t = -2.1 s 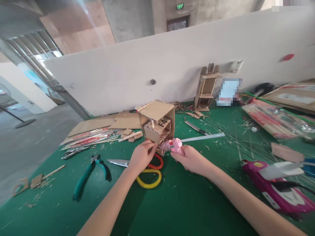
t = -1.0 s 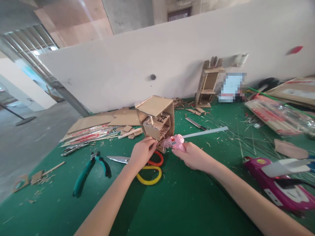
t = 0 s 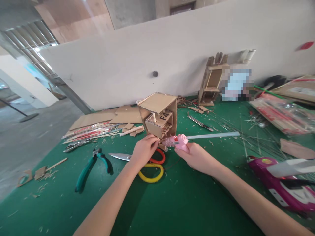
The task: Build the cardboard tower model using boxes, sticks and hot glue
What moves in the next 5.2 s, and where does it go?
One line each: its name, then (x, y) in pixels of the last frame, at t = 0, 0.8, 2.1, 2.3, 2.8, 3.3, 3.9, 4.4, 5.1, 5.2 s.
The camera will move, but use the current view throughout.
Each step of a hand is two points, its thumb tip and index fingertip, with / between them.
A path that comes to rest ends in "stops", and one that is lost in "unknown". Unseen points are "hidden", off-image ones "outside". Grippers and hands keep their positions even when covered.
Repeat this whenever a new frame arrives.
pink hot glue gun: (179, 142) (178, 140) (178, 136) (178, 135) (179, 151) (164, 160) (159, 160) (161, 160) (158, 159) (158, 159)
right hand: (176, 149)/(186, 156) (175, 147)/(183, 156) (174, 142)/(183, 149) (174, 141)/(183, 149) (178, 156)/(182, 161) (174, 161)/(178, 162) (173, 163)/(173, 164) (172, 163)/(175, 165) (170, 163)/(171, 164) (170, 163)/(171, 165)

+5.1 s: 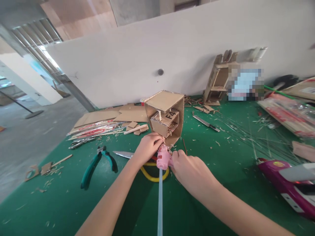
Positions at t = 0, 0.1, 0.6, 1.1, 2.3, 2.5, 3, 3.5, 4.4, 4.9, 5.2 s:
pink hot glue gun: (164, 158) (164, 158) (185, 152) (190, 140) (189, 139) (189, 138) (189, 139) (189, 139) (199, 134) stops
right hand: (177, 162)/(178, 164) (176, 163)/(177, 165) (188, 158)/(191, 161) (186, 145)/(186, 150) (186, 145)/(194, 155) (185, 145)/(194, 154) (186, 145)/(193, 154) (185, 145)/(190, 153) (210, 141)/(210, 137) unknown

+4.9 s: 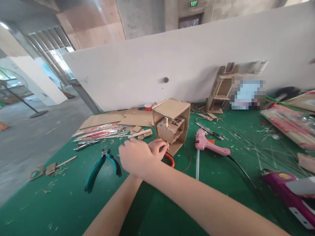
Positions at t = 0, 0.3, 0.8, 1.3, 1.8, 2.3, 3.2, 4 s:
teal cutting pliers: (104, 163) (104, 163) (104, 163) (104, 163) (104, 163) (104, 163) (104, 163) (100, 177)
long thin wooden stick: (116, 137) (116, 137) (113, 139) (140, 145) (189, 158) (173, 165) (181, 155) (179, 157)

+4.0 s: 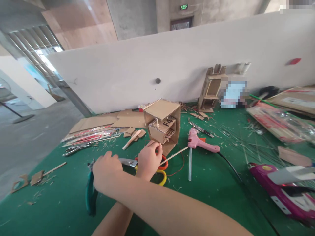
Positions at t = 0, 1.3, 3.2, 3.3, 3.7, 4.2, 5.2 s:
teal cutting pliers: (92, 182) (191, 186) hidden hidden (205, 172) stops
right hand: (97, 177)/(101, 165) (193, 175)/(180, 177) (213, 174)/(199, 163) (216, 176)/(201, 163) (198, 154)/(208, 162) (175, 135)/(175, 132) (174, 125)/(172, 124)

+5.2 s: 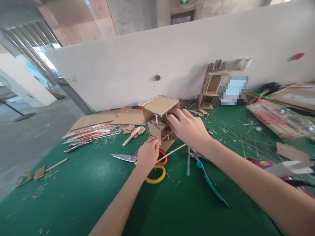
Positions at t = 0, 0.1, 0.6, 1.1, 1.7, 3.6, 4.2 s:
cardboard box tower model: (160, 120) (160, 120) (152, 119) (158, 119) stops
long thin wooden stick: (171, 153) (171, 153) (172, 152) (172, 153) (168, 156) (162, 147) (162, 147)
right hand: (172, 121)/(170, 121) (172, 121)/(169, 120) (164, 117)/(160, 115) (169, 122)/(167, 120) (179, 147)/(180, 147) (204, 183)/(211, 164) unknown

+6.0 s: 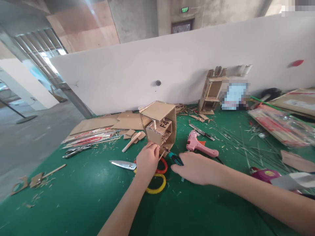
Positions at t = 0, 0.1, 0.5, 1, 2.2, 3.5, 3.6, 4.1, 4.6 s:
teal cutting pliers: (176, 159) (176, 158) (180, 157) (180, 156) (180, 155) (180, 151) (182, 150) (191, 139) (178, 133)
right hand: (175, 167)/(183, 172) (175, 167)/(183, 172) (180, 162)/(180, 160) (184, 164)/(185, 161) (180, 165)/(179, 162) (175, 154)/(185, 160) (178, 153)/(187, 157) (190, 145)/(197, 139) (179, 136)/(183, 130)

